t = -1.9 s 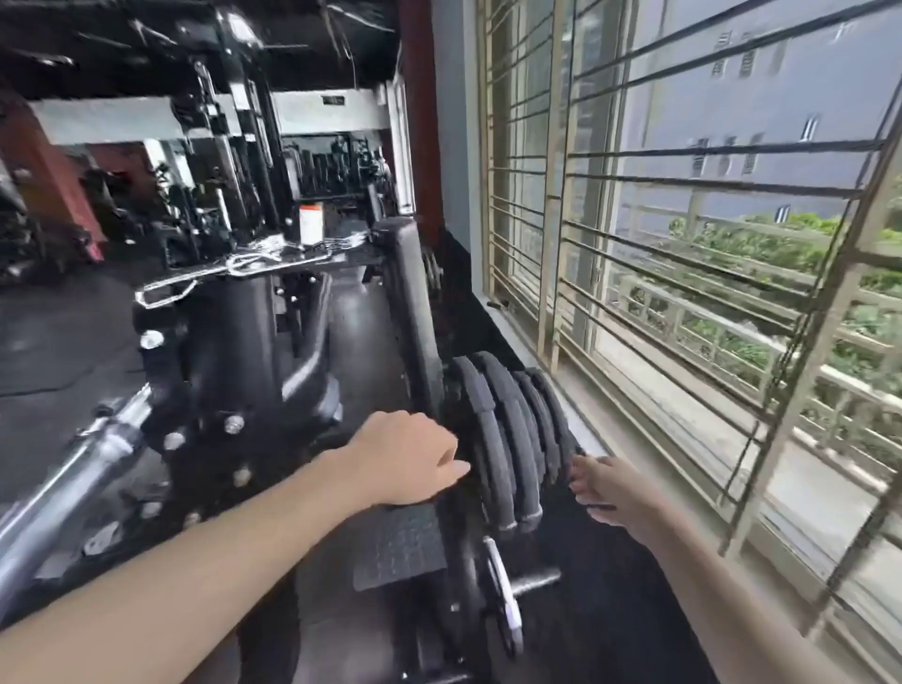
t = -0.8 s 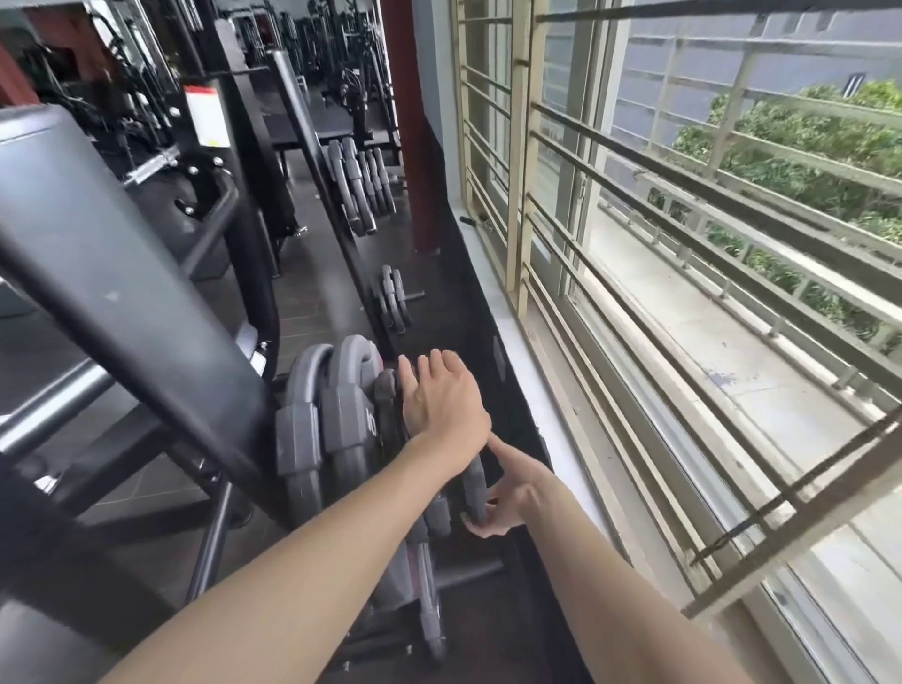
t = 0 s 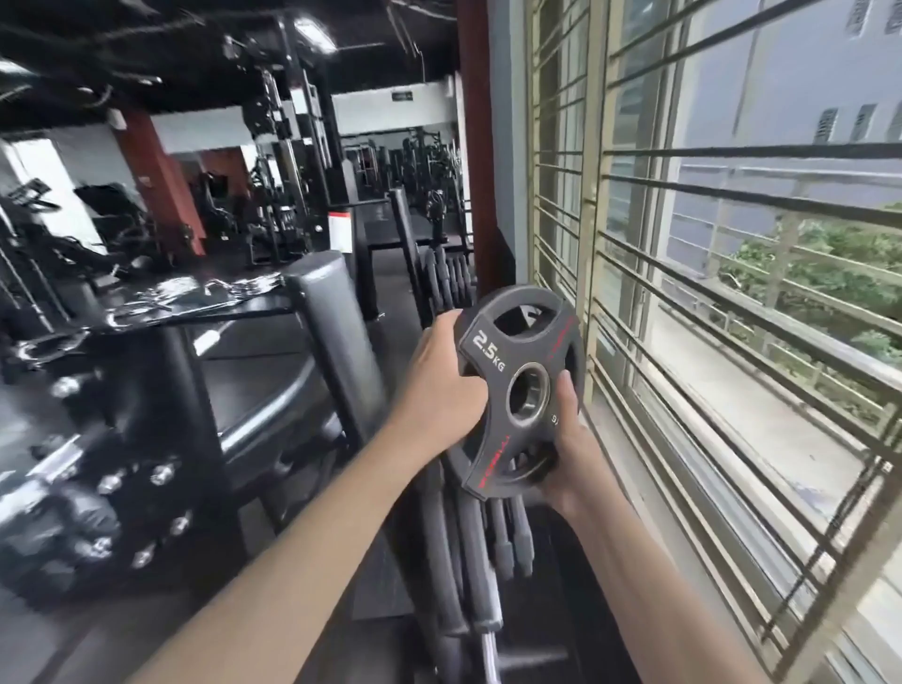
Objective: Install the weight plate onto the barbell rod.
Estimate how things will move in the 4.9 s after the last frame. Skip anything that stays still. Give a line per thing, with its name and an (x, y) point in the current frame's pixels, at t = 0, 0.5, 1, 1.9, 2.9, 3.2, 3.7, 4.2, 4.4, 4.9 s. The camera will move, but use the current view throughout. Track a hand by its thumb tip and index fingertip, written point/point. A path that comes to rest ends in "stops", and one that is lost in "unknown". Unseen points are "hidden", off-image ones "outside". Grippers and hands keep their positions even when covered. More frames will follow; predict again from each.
black 2.5 kg weight plate: (524, 394) outside hidden hidden outside outside outside outside stops
left hand: (471, 383)/(476, 316) outside unknown
right hand: (541, 373)/(513, 407) outside/(21, 588) outside unknown

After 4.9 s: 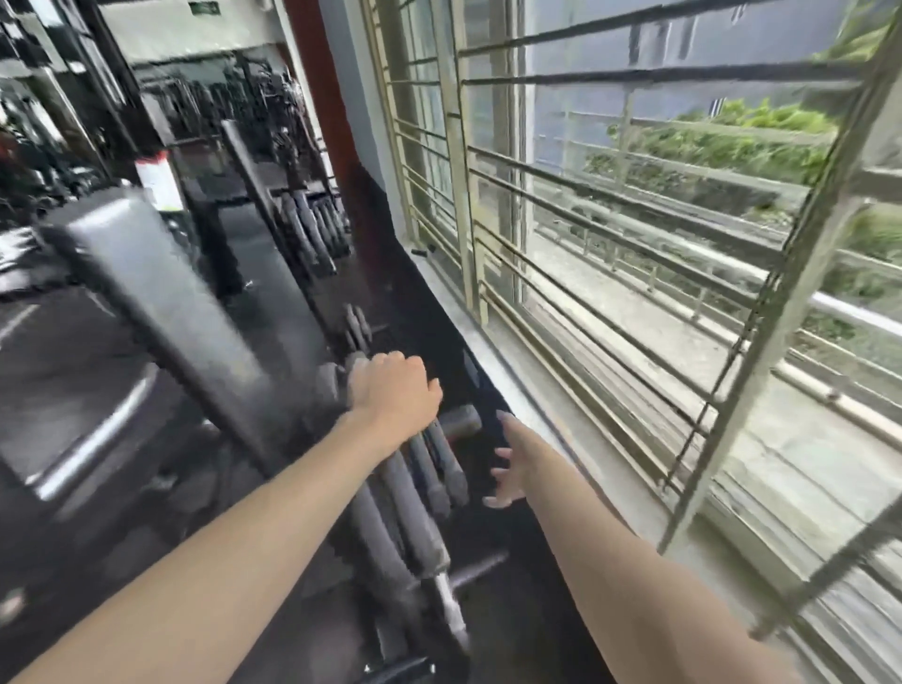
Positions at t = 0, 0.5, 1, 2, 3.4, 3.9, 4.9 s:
black 2.5 kg weight plate: (448, 463) (448, 456) (527, 396) hidden hidden hidden outside
left hand: (437, 374)/(411, 373) (431, 399)/(419, 377) (503, 376)/(486, 323) unknown
right hand: (490, 417)/(493, 445) (462, 415)/(464, 477) (516, 400)/(518, 429) unknown

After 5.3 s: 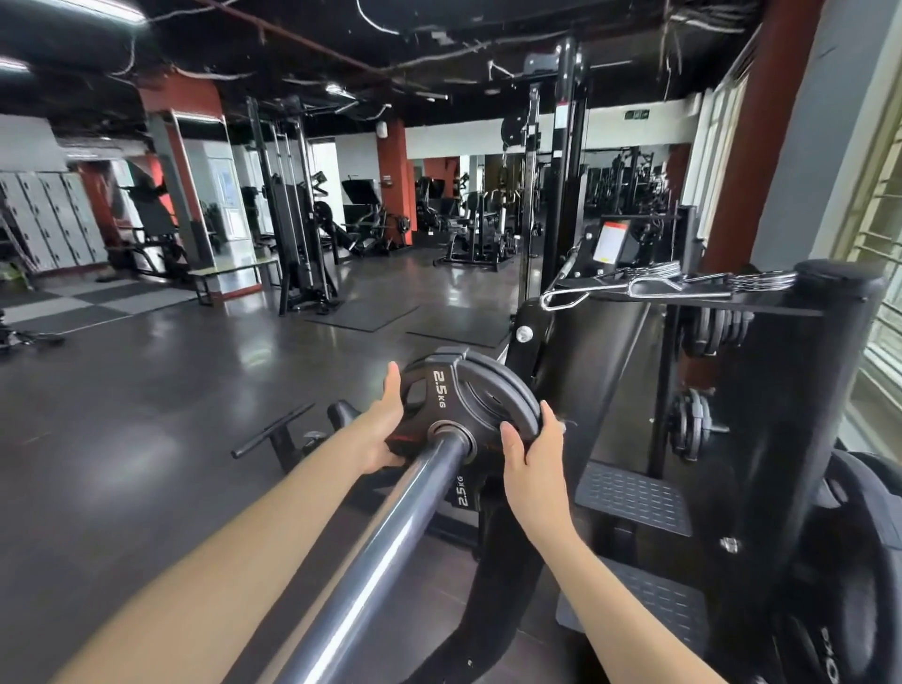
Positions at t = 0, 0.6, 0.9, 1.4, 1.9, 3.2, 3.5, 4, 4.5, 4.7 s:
left hand: (397, 357)/(405, 402) (498, 366)/(510, 373) (799, 499)/(787, 517) outside outside/(884, 503) outside/(875, 401) (724, 410)/(693, 469) outside outside (31, 669)/outside
right hand: (508, 423)/(546, 400) (689, 481)/(666, 479) outside outside outside outside outside outside outside outside

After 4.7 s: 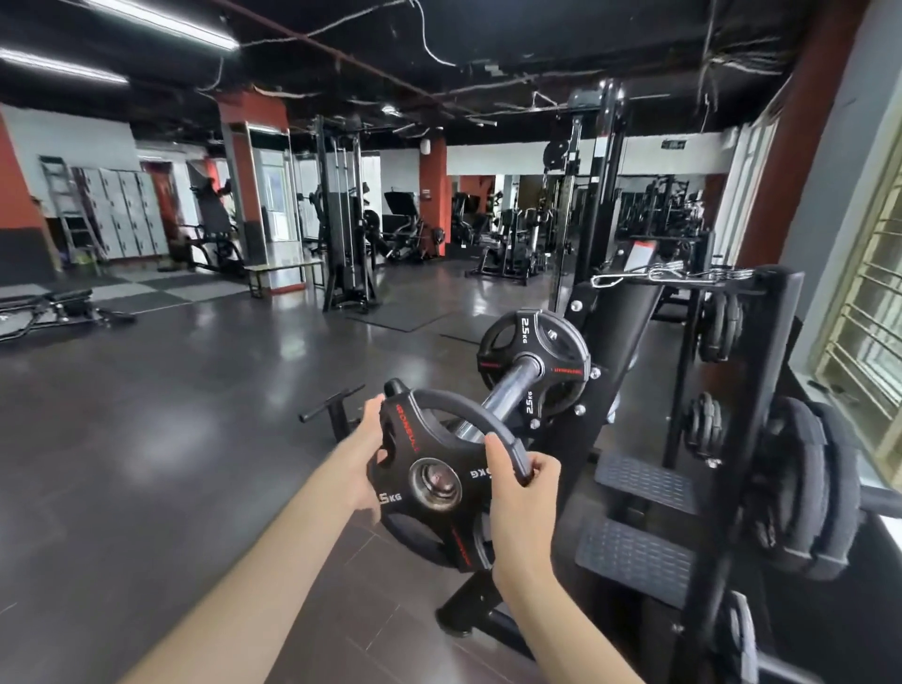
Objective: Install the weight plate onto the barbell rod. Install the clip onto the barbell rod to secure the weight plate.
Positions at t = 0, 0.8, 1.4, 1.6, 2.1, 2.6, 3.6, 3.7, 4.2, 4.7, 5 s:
black 2.5 kg weight plate: (440, 482) (492, 410) (526, 368) stops
silver spring clip: (631, 276) (631, 276) (631, 276) (631, 276) (631, 276) (631, 276) (632, 259) (621, 246) (611, 291) (529, 355) (494, 391)
left hand: (393, 387)/(412, 436) (469, 339)/(460, 381) (498, 314)/(509, 348) (500, 312)/(481, 344) (537, 301)/(510, 301) (540, 304)/(518, 303) (605, 274)/(601, 271) (610, 263)/(599, 262) (575, 304)/(596, 300) (486, 297)/(498, 338) (471, 331)/(462, 379)
right hand: (494, 436)/(510, 460) (543, 380)/(557, 389) (566, 347)/(594, 349) (565, 348)/(592, 348) (557, 329)/(581, 316) (559, 337)/(576, 322) (653, 337)/(640, 336) (648, 331)/(635, 331) (555, 278)/(567, 284) (506, 358)/(505, 360) (484, 414)/(510, 415)

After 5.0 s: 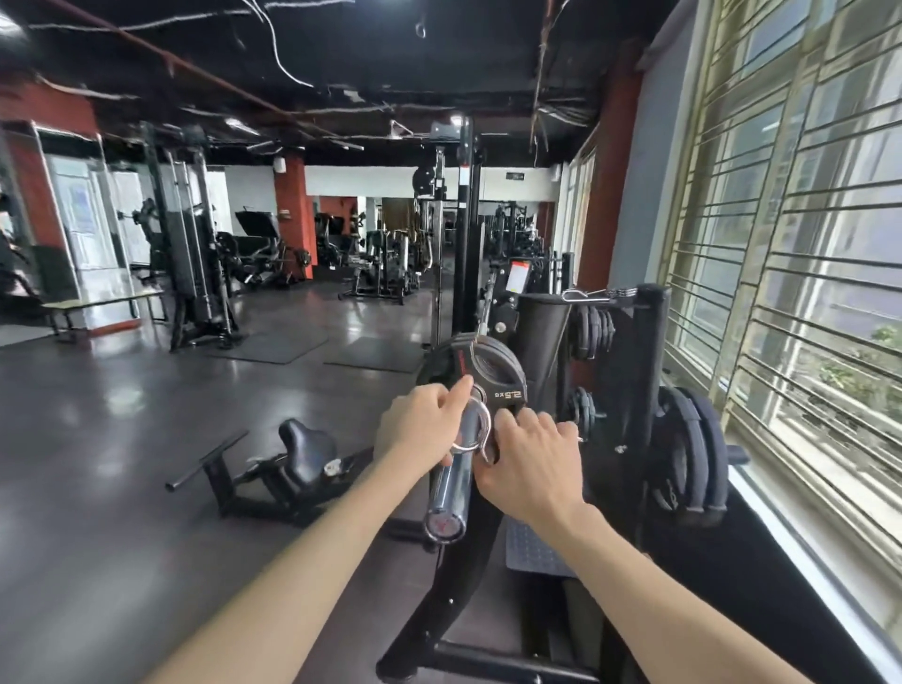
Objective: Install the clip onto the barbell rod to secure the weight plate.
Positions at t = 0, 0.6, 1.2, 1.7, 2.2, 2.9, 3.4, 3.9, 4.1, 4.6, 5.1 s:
silver spring clip: (479, 424) (481, 458) (475, 501) (471, 526) (476, 516) (498, 518) (494, 525) (494, 524) (496, 503) (499, 443) (499, 433)
left hand: (468, 371)/(455, 419) (456, 398)/(447, 446) (442, 449)/(420, 512) (457, 486)/(465, 539) (456, 490)/(471, 525) (456, 491)/(468, 537) (464, 482)/(463, 541) (466, 473)/(463, 519) (472, 461)/(468, 502) (479, 407)/(476, 448) (477, 396)/(478, 433)
right hand: (484, 451)/(506, 447) (496, 508)/(526, 430) (520, 528)/(525, 499) (539, 535)/(522, 515) (541, 531)/(523, 517) (540, 488)/(548, 509) (540, 499)/(555, 568) (554, 510)/(545, 563) (556, 490)/(543, 538) (539, 435)/(535, 464) (540, 426)/(533, 448)

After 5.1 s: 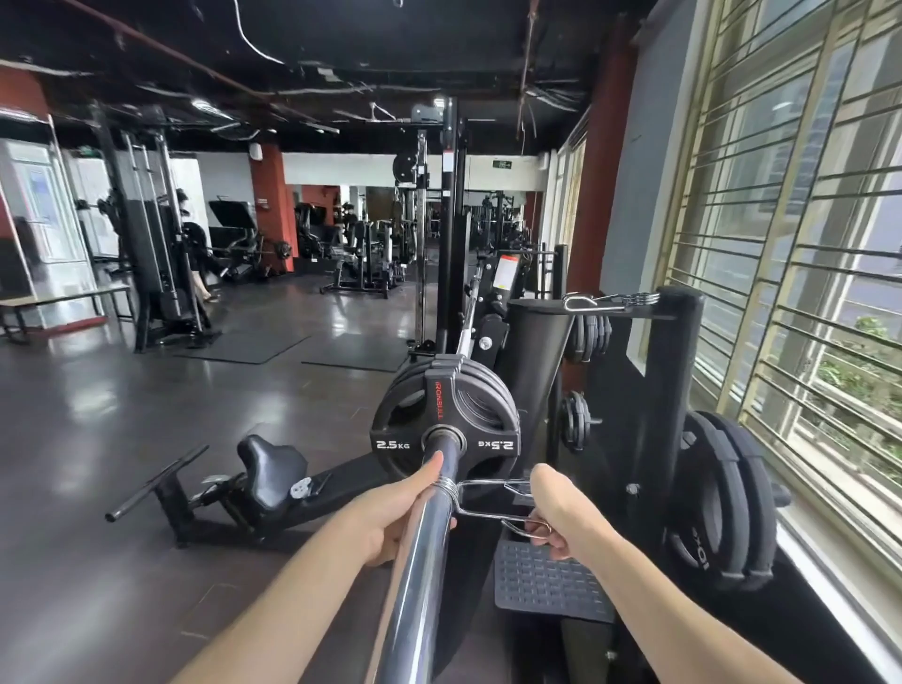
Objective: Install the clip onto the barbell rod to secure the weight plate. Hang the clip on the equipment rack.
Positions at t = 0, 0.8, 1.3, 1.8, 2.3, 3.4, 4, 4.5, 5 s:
silver spring clip: (483, 502) (485, 462) stops
silver spring clip: (612, 302) (612, 302) (612, 302) (612, 302) (612, 302) (612, 302) (615, 299) (536, 281) (81, 404)
left hand: (451, 457)/(454, 506) (461, 426)/(455, 463) (463, 420)/(466, 464) (470, 431)/(461, 463) (467, 414)/(450, 460) (408, 387)/(421, 362) (494, 378)/(487, 385) (428, 360)/(440, 354) (90, 364)/(110, 383)
right hand: (539, 485)/(530, 518) (532, 450)/(527, 476) (529, 429)/(522, 482) (533, 458)/(530, 466) (527, 422)/(531, 450) (594, 310)/(585, 336) (588, 302)/(576, 315) (530, 333)/(511, 321) (126, 414)/(118, 438)

